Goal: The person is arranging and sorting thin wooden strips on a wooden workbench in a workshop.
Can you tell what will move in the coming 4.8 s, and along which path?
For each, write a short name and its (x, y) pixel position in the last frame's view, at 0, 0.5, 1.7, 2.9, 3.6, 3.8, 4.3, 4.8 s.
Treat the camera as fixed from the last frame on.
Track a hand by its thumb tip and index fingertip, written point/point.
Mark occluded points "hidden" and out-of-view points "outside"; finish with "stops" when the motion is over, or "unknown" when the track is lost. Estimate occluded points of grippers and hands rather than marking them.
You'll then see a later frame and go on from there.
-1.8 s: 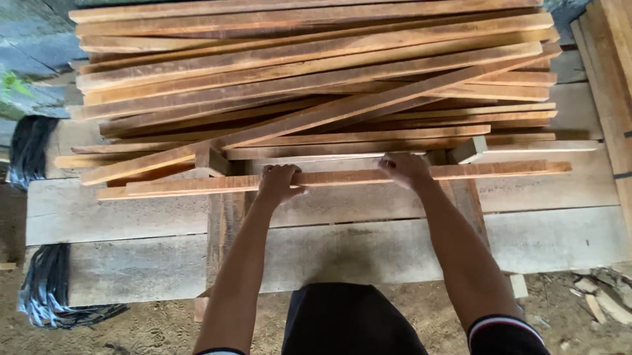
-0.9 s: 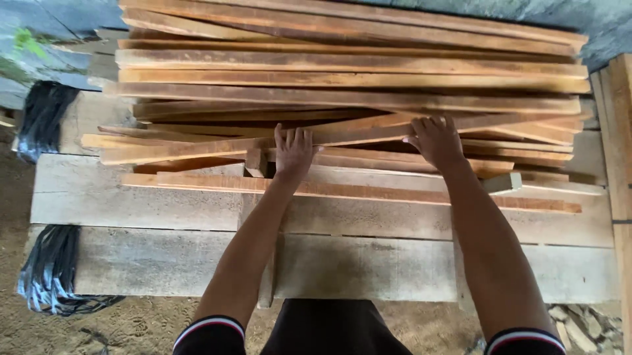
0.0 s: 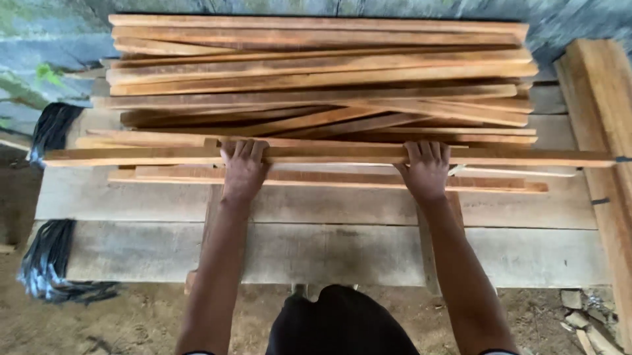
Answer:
long thin wooden strip: (334, 155) (337, 207) (332, 211) (330, 177) (327, 176) (328, 177) (327, 178) (332, 175)
left hand: (269, 162)/(267, 148) (289, 216)/(278, 202) (276, 218)/(273, 206) (270, 184)/(267, 171) (271, 181)/(263, 166) (270, 182)/(262, 170) (315, 191)/(309, 171) (279, 185)/(274, 158)
right hand: (399, 166)/(406, 147) (383, 215)/(394, 200) (395, 218)/(402, 206) (403, 189)/(404, 173) (394, 187)/(400, 168) (394, 186)/(401, 169) (354, 193)/(361, 169) (402, 190)/(409, 174)

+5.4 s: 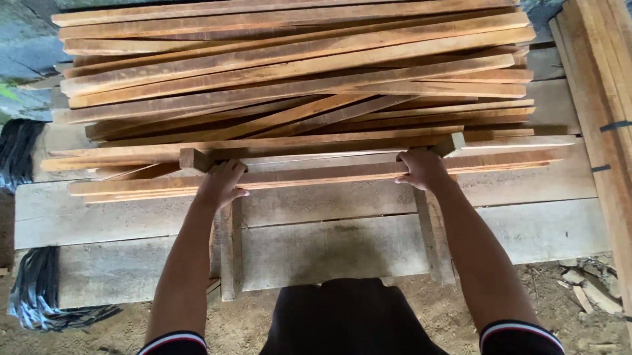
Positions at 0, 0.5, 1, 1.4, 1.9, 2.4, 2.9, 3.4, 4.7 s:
reddish-brown wooden strip: (259, 143) (259, 143) (259, 143) (259, 143) (259, 143) (264, 144) (271, 144) (265, 135) (274, 142)
left hand: (243, 194)/(242, 172) (239, 193)/(239, 170) (255, 184)/(258, 167) (278, 193)/(272, 179) (268, 150)/(266, 150) (264, 157)/(250, 136) (263, 153)/(252, 144) (248, 143)/(247, 133) (236, 95)/(236, 81)
right hand: (400, 181)/(401, 160) (397, 178)/(396, 160) (380, 179)/(379, 162) (376, 186)/(376, 169) (377, 145)/(383, 139) (367, 147)/(374, 127) (369, 143)/(382, 128) (380, 136)/(384, 127) (383, 73)/(381, 57)

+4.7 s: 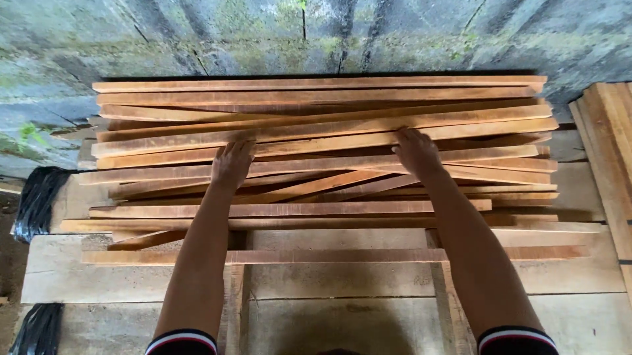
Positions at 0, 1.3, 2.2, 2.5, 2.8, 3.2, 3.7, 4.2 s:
long orange wooden strip: (328, 143) (336, 213) (318, 287) (322, 284) (324, 284) (321, 279) (321, 281) (324, 273)
left hand: (250, 159)/(251, 146) (238, 220)/(226, 210) (257, 293)/(243, 276) (260, 291)/(251, 276) (265, 294)/(252, 277) (261, 291)/(252, 277) (260, 282)/(257, 271) (263, 275)/(251, 263)
right hand: (397, 149)/(396, 135) (419, 214)/(426, 203) (389, 299)/(398, 282) (388, 297)/(395, 278) (384, 298)/(395, 276) (396, 284)/(402, 270) (395, 288)/(402, 271) (393, 274)/(400, 266)

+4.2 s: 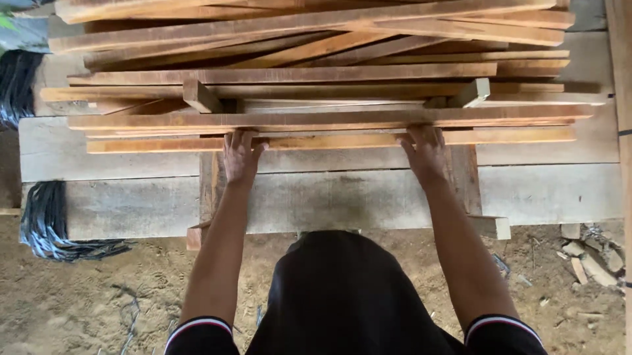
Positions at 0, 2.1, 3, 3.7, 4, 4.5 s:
left hand: (270, 145)/(258, 134) (296, 147)/(301, 145) (257, 148)/(260, 146) (258, 156)/(260, 145) (260, 152)/(255, 142) (252, 153)/(254, 147)
right hand: (399, 142)/(406, 131) (367, 144)/(367, 141) (404, 143)/(403, 141) (402, 155)/(406, 144) (399, 152)/(403, 142) (404, 150)/(405, 142)

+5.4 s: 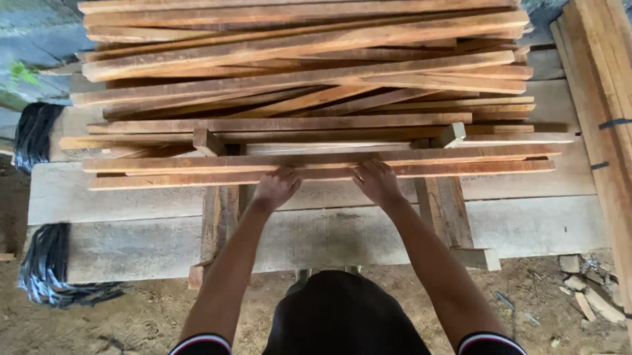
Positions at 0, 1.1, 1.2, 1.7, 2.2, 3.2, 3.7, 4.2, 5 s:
long brown wooden strip: (294, 79) (294, 79) (294, 79) (294, 79) (294, 79) (299, 74) (301, 84) (307, 96) (316, 182)
left hand: (302, 176)/(299, 176) (294, 178)/(279, 167) (297, 175)/(281, 165) (296, 157)/(287, 162) (286, 143)/(284, 150) (243, 98)/(231, 77) (238, 102)/(230, 89) (252, 115)/(231, 94) (260, 187)/(252, 172)
right hand: (352, 174)/(356, 167) (358, 169)/(370, 159) (362, 156)/(371, 154) (369, 141)/(379, 148) (374, 134)/(377, 141) (368, 80)/(374, 56) (374, 88)/(382, 70) (402, 101)/(409, 79) (399, 177)/(407, 157)

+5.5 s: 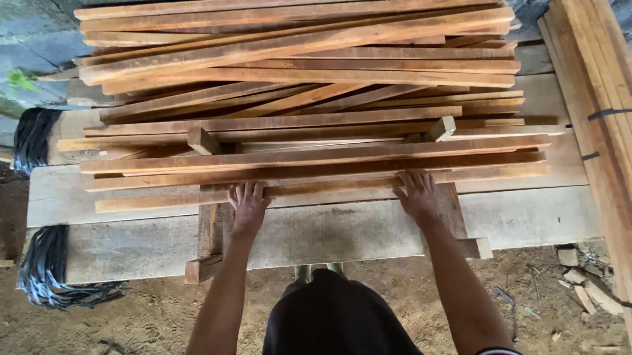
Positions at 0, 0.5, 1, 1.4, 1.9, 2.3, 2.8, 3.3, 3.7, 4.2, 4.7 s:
long brown wooden strip: (324, 187) (322, 192) (321, 188) (321, 184) (318, 180) (318, 173) (315, 171) (318, 169) (315, 171) (313, 172) (320, 173)
left hand: (271, 202)/(264, 185) (257, 205)/(257, 189) (256, 196)/(254, 187) (259, 197)/(255, 183) (249, 191)/(250, 177) (245, 186)/(246, 172) (247, 184)/(247, 172) (267, 177)/(271, 169) (263, 174)/(270, 171) (263, 179)/(264, 173) (288, 146)/(281, 143)
right hand: (389, 189)/(396, 174) (393, 192)/(394, 178) (394, 181)/(398, 175) (394, 185)/(397, 173) (398, 181)/(403, 169) (394, 174)/(400, 167) (393, 170)/(396, 164) (374, 171)/(376, 161) (364, 168)/(361, 164) (373, 171)/(374, 165) (372, 145)/(372, 143)

